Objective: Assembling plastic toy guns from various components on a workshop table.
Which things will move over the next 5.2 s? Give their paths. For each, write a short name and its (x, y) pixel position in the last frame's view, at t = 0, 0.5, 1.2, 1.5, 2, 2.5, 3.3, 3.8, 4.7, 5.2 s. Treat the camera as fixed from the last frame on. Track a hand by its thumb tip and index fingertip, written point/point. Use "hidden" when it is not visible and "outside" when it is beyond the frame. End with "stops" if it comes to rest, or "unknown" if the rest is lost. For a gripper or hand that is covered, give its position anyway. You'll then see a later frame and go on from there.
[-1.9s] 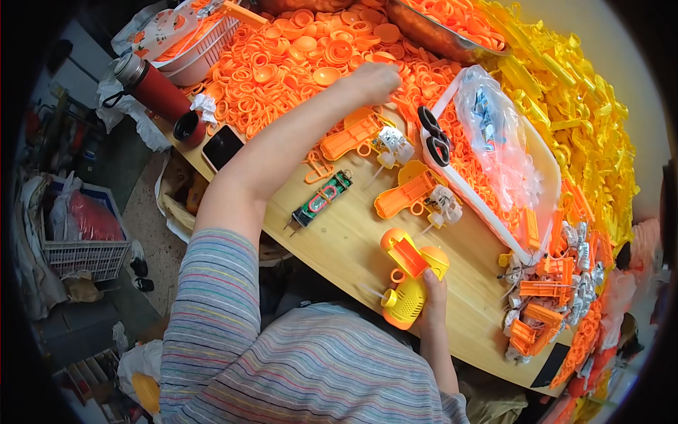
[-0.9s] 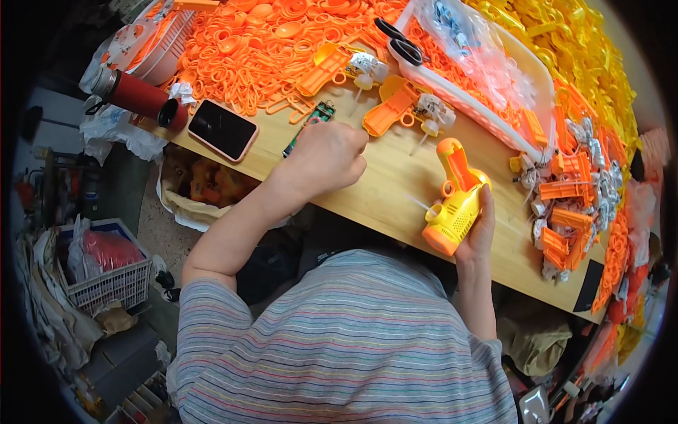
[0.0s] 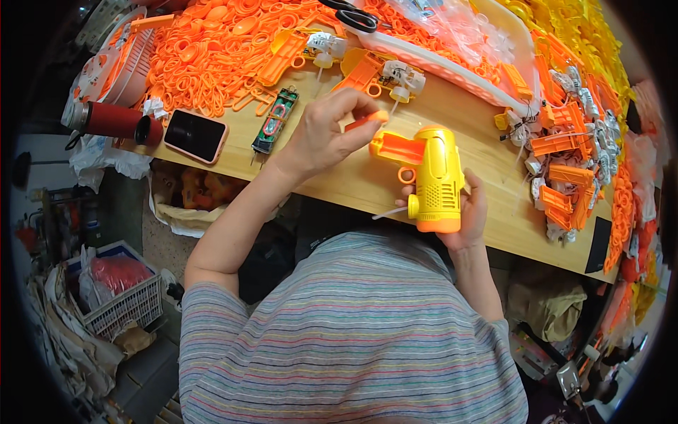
yellow toy gun with orange caps: (434, 175) (386, 198) (392, 200) (385, 196) (421, 168) (453, 152) (448, 160) (451, 140) outside (491, 76)
small orange clip piece: (369, 120) (411, 176) hidden hidden hidden hidden hidden hidden hidden hidden
small orange ring: hidden hidden hidden hidden hidden (315, 105) (403, 164) (409, 151) hidden hidden
left hand: (377, 124)/(371, 114) (407, 172)/(439, 137) (399, 151)/(411, 141) (390, 136)/(401, 129) (244, 57)/(238, 54) (328, 113)/(327, 91) (403, 159)/(405, 141) (434, 206)/(411, 137) (329, 36)/outside outside
right hand: (471, 162)/(423, 155) (424, 149)/(369, 173) (408, 164)/(380, 158) (396, 164)/(379, 146) (454, 154)/(413, 145) (492, 148)/(452, 123) (467, 156)/(444, 133) (471, 142)/(437, 119) (535, 91)/(491, 42) (509, 73)/(484, 60)

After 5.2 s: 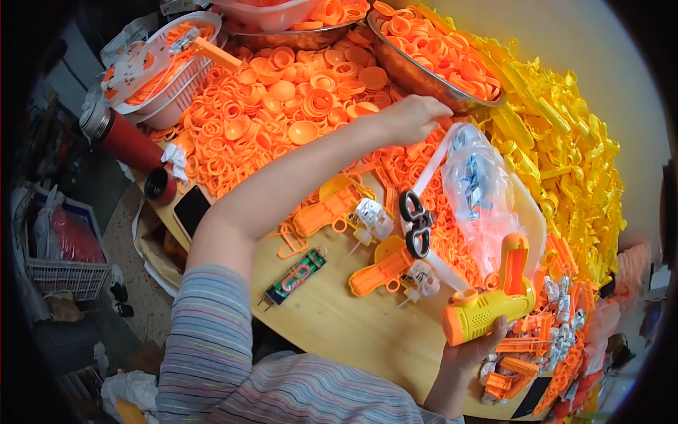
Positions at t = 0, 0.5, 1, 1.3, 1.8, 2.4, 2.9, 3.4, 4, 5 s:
yellow toy gun with orange caps: (493, 307) (491, 298) (485, 298) (488, 296) (484, 288) (433, 302) (399, 111) (413, 124) stops
yellow gun body with orange grip and white motor: (394, 271) (394, 271) (394, 271) (394, 271) (394, 271) (394, 271) (394, 271) (394, 271) (407, 325) (404, 324)
left hand: (441, 125)/(450, 117) (409, 132)/(412, 127) (439, 135)/(451, 131) (422, 133)/(420, 126) (368, 89)/(365, 82) (398, 337)/(415, 245) (411, 108)/(395, 116) (362, 193)/(358, 179) (380, 338)/(403, 310) (380, 342)/(400, 315)
right hand: (507, 318)/(495, 289) (499, 309)/(493, 278) (485, 312)/(483, 281) (487, 309)/(484, 279) (486, 298)/(481, 276) (440, 331)/(443, 274) (417, 331)/(430, 318) (404, 288)/(437, 263) (435, 343)/(448, 319) (551, 182)/(548, 180)

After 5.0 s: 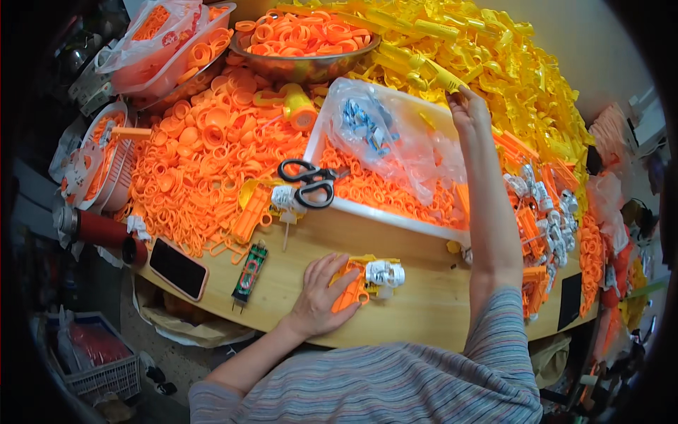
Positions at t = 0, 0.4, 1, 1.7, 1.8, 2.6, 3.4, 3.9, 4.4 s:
yellow gun body with orange grip and white motor: (368, 279) (358, 299) (351, 293) (354, 291) (353, 290) (367, 317) (371, 322) (380, 329) (375, 323)
yellow gun shell half: (436, 74) (394, 239) (370, 270) (374, 270) (374, 268) (375, 301) (374, 305) (383, 313) (377, 309)
left hand: (356, 305)/(357, 271) (347, 299)/(325, 267) (361, 283)/(364, 248) (363, 284)/(372, 253) (362, 282)/(370, 251) (336, 271)/(354, 276) (351, 333)/(344, 300) (340, 325)/(349, 300) (331, 301)/(350, 296)
right hand: (460, 85)/(460, 86) (434, 251)/(444, 231) (423, 278)/(426, 267) (410, 277)/(404, 273) (409, 276)/(404, 272) (380, 317)/(402, 286) (407, 307)/(423, 307) (410, 312)/(424, 324) (397, 304)/(407, 295)

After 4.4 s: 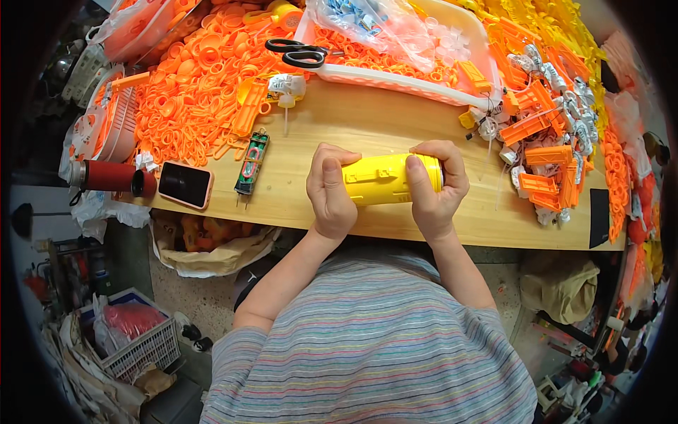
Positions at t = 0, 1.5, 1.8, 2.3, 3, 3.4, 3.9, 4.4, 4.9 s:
yellow gun body with orange grip and white motor: (386, 189) (392, 189) (395, 184) (379, 195) (351, 172) (388, 198) (372, 197) (367, 176) (373, 173)
yellow gun shell half: (386, 170) (409, 192) (413, 189) (394, 202) (361, 171) (397, 203) (378, 200) (372, 177) (377, 171)
left hand: (331, 160)/(355, 161) (346, 159)/(350, 139) (343, 154)/(346, 134) (311, 121)/(350, 141) (248, 119)/(292, 145) (294, 158)/(330, 175) (353, 192)/(352, 168) (247, 80)/(244, 75) (211, 58)/(209, 52)
right hand: (408, 164)/(418, 154) (383, 206)/(401, 165) (382, 206)/(407, 162) (402, 175)/(369, 183) (385, 199)/(377, 180) (379, 210)/(398, 174) (357, 208)/(376, 164) (358, 174)/(366, 145) (369, 159)/(370, 142)

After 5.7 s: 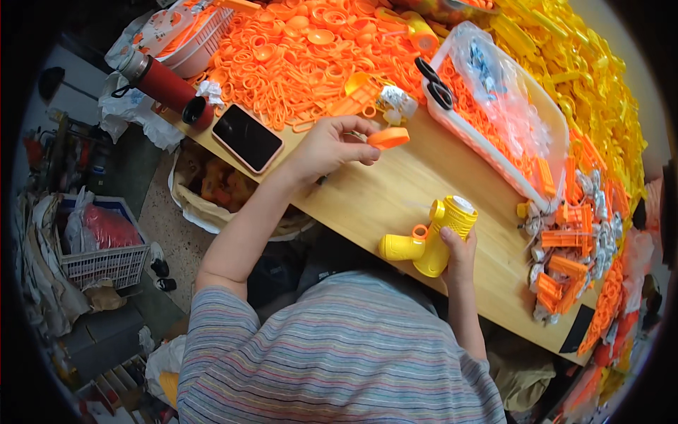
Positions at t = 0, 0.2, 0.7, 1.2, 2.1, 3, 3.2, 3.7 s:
yellow gun body with orange grip and white motor: (435, 238) (445, 248) (440, 258) (419, 259) (395, 281) (403, 241) (422, 208) (402, 193)
yellow gun shell half: (441, 241) (450, 250) (445, 259) (424, 257) (398, 276) (409, 242) (427, 204) (408, 187)
wide orange nozzle ring: (389, 138) (400, 170) (404, 184) (417, 221) (386, 265) hidden hidden hidden
left hand: (373, 152)/(378, 138) (381, 178)/(394, 164) (405, 198)/(417, 173) (416, 237)/(432, 208) (400, 252)/(423, 249) (410, 162)/(416, 176) (367, 83)/(365, 72) (324, 37)/(324, 32)
right hand: (443, 228)/(448, 204) (455, 239)/(460, 214) (438, 252)/(446, 224) (406, 261)/(410, 231) (378, 295)/(380, 250) (395, 261)/(419, 206) (402, 237)/(431, 196) (381, 214)/(415, 179)

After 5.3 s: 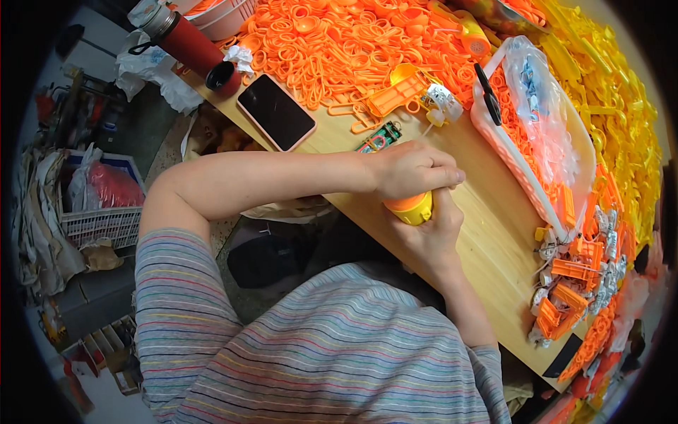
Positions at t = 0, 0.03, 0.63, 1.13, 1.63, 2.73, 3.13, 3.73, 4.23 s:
yellow gun body with orange grip and white motor: (411, 208) (410, 209) (426, 218) (424, 196) (447, 206) (448, 235) (429, 245) (431, 236) (435, 227)
wide orange nozzle ring: hidden hidden hidden hidden (425, 251) (435, 278) (418, 290) (419, 282) (421, 274)
large orange dome cap: (406, 199) (405, 201) (425, 212) (432, 201) (480, 189) (473, 205) (448, 213) (452, 205) (456, 198)
small orange end cap: hidden hidden hidden hidden (407, 137) (423, 185) (397, 204) (401, 191) (408, 179)
left hand: (459, 173)/(440, 185) (457, 177)/(438, 187) (465, 173)/(451, 171) (310, 30)/(304, 25) (402, 140)/(397, 140) (420, 188)/(429, 175) (423, 160)/(417, 191) (419, 136)/(409, 139) (367, 76)/(360, 71)
right hand: (392, 201)/(417, 172) (390, 202)/(416, 174) (401, 210)/(433, 182) (404, 209)/(441, 185) (460, 199)/(459, 180) (465, 217)/(453, 202) (440, 227)/(427, 216) (444, 220)/(432, 208) (447, 209)/(440, 199)

